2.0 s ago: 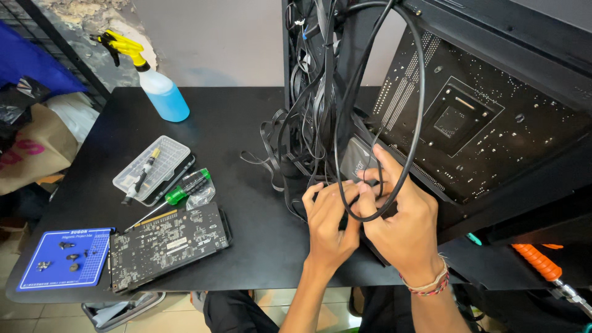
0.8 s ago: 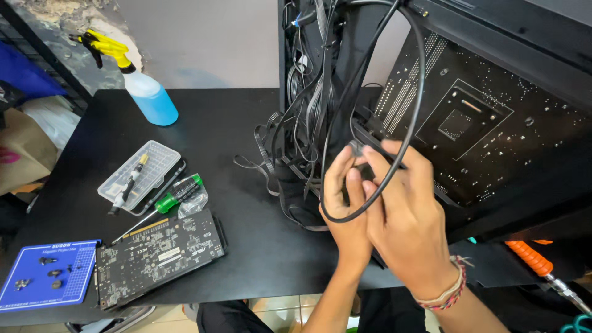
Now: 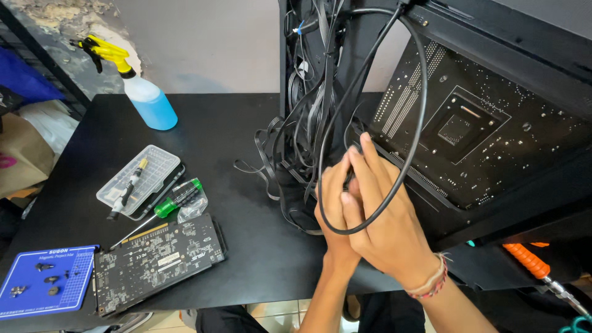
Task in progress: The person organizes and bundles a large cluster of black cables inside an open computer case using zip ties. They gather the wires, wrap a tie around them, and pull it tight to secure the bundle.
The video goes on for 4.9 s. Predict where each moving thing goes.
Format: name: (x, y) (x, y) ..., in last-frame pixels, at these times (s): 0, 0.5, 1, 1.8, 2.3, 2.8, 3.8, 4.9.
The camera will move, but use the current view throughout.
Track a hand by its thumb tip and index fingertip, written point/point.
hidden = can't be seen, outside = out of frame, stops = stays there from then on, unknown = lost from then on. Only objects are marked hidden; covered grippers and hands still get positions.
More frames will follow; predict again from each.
flat black SATA cable: (352, 166) (355, 160) (362, 159) (349, 187) (353, 169) (357, 161) (344, 234) (346, 232)
left hand: (357, 183)/(348, 159) (345, 165)/(353, 146) (354, 165)/(361, 148) (344, 187)/(342, 178) (344, 179)/(352, 172) (357, 167)/(359, 160) (322, 226)/(327, 220) (347, 235)/(327, 225)
right hand: (349, 194)/(354, 152) (364, 199)/(355, 172) (362, 193)/(354, 176) (366, 177)/(348, 192) (360, 164)/(348, 169) (367, 198)/(372, 174) (365, 247)/(365, 242) (360, 258)/(358, 254)

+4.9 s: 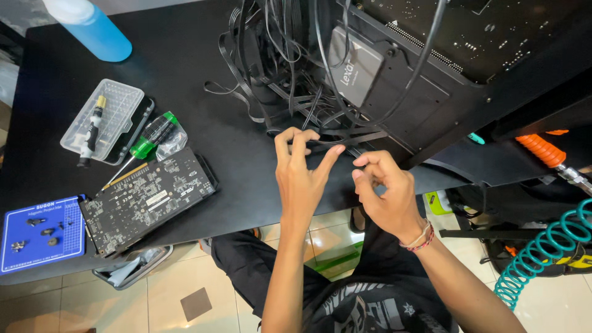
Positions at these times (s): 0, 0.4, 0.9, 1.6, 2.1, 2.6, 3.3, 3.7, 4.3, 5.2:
flat black SATA cable: (340, 143) (337, 148) (336, 143) (332, 145) (331, 147) (333, 139) (326, 145) (323, 146) (318, 154) (311, 170)
left hand: (341, 147)/(319, 139) (341, 146)/(320, 148) (338, 146)/(320, 143) (316, 117)/(319, 121) (318, 127)/(318, 135) (322, 119)/(323, 115) (303, 134)/(302, 124) (284, 146)/(275, 136) (276, 140)/(277, 137) (290, 195)/(288, 199)
right hand: (358, 170)/(356, 165) (358, 166)/(355, 159) (357, 152)/(353, 137) (340, 148)/(339, 142) (339, 154)/(337, 154) (334, 152)/(332, 153) (345, 141)/(344, 139) (366, 140)/(360, 132) (329, 169)/(329, 163) (320, 166)/(316, 163)

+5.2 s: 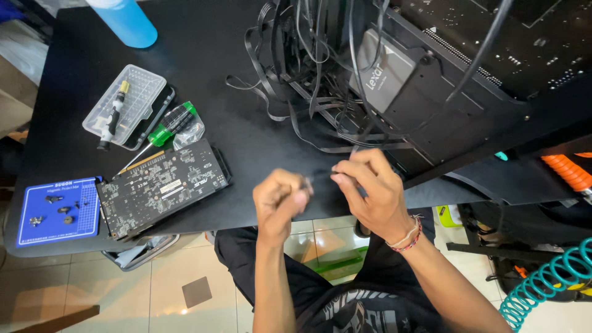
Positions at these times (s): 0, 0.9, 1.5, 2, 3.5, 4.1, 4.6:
flat black SATA cable: (328, 173) (345, 149) (332, 139) (340, 115) (343, 132) (350, 135) (344, 130)
left hand: (305, 196)/(302, 199) (365, 128)/(364, 136) (322, 124)/(326, 123) (347, 104)/(353, 118) (336, 136)/(354, 126) (361, 136)/(365, 129) (354, 112)/(356, 118)
right hand: (338, 169)/(334, 166) (331, 174)/(325, 168) (344, 137)/(345, 161) (346, 155)/(344, 139) (373, 122)/(373, 115) (360, 137)/(354, 124) (347, 156)/(347, 142)

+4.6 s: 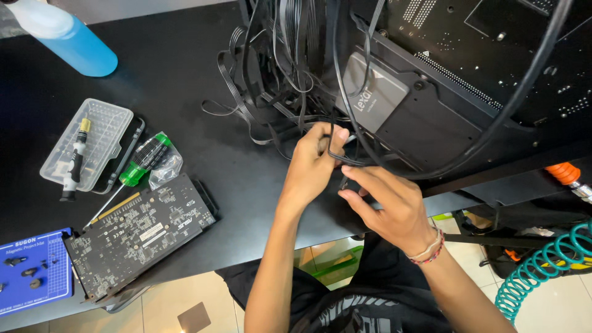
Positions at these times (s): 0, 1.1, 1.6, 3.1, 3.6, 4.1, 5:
left hand: (344, 135)/(346, 140) (332, 130)/(328, 120) (323, 128)/(317, 111) (312, 129)/(308, 126) (324, 136)/(310, 125) (328, 132)/(319, 124) (327, 136)/(331, 124)
right hand: (343, 186)/(342, 171) (350, 154)/(348, 151) (345, 143)/(346, 135) (340, 158)/(345, 159) (345, 147)/(345, 140) (343, 158)/(340, 149) (333, 144)/(331, 160)

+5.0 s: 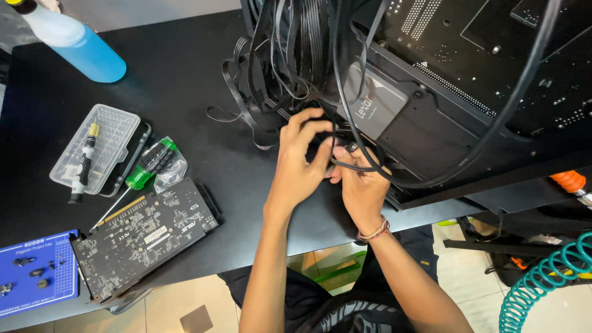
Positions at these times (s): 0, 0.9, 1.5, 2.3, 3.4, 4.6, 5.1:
flat black SATA cable: (335, 157) (334, 162) (321, 162) (324, 165) (334, 161) (327, 166) (328, 167)
left hand: (330, 141)/(333, 129) (335, 138)/(335, 139) (330, 133)/(337, 140) (333, 140)/(342, 137) (345, 138)/(350, 141) (341, 141)/(343, 133) (345, 140)/(343, 132)
right hand: (336, 149)/(334, 164) (351, 189)/(341, 181) (343, 133)/(348, 141) (346, 144)/(360, 163) (355, 146)/(351, 140) (355, 153)/(332, 128) (357, 157)/(344, 129)

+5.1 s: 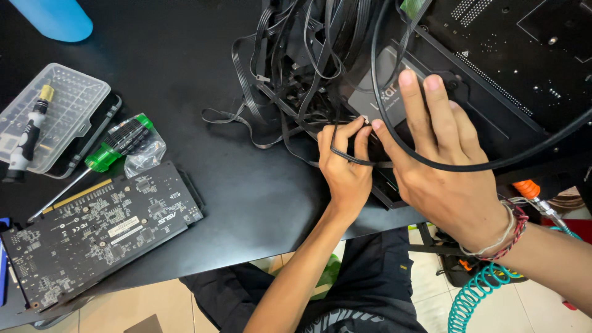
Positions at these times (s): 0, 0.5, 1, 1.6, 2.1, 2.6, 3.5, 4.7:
flat black SATA cable: (342, 155) (342, 155) (341, 155) (340, 155) (344, 149) (346, 156) (359, 166) (371, 105)
left hand: (363, 128)/(363, 120) (362, 129)/(361, 119) (362, 129)/(362, 120) (364, 130)/(358, 119) (366, 126)/(361, 125) (367, 134)/(359, 135) (373, 136)/(370, 136) (377, 100)/(367, 100)
right hand: (390, 141)/(378, 111) (385, 142)/(380, 119) (388, 144)/(381, 120) (388, 140)/(387, 125) (390, 138)/(394, 127) (401, 155)/(398, 128) (461, 119)/(412, 114) outside

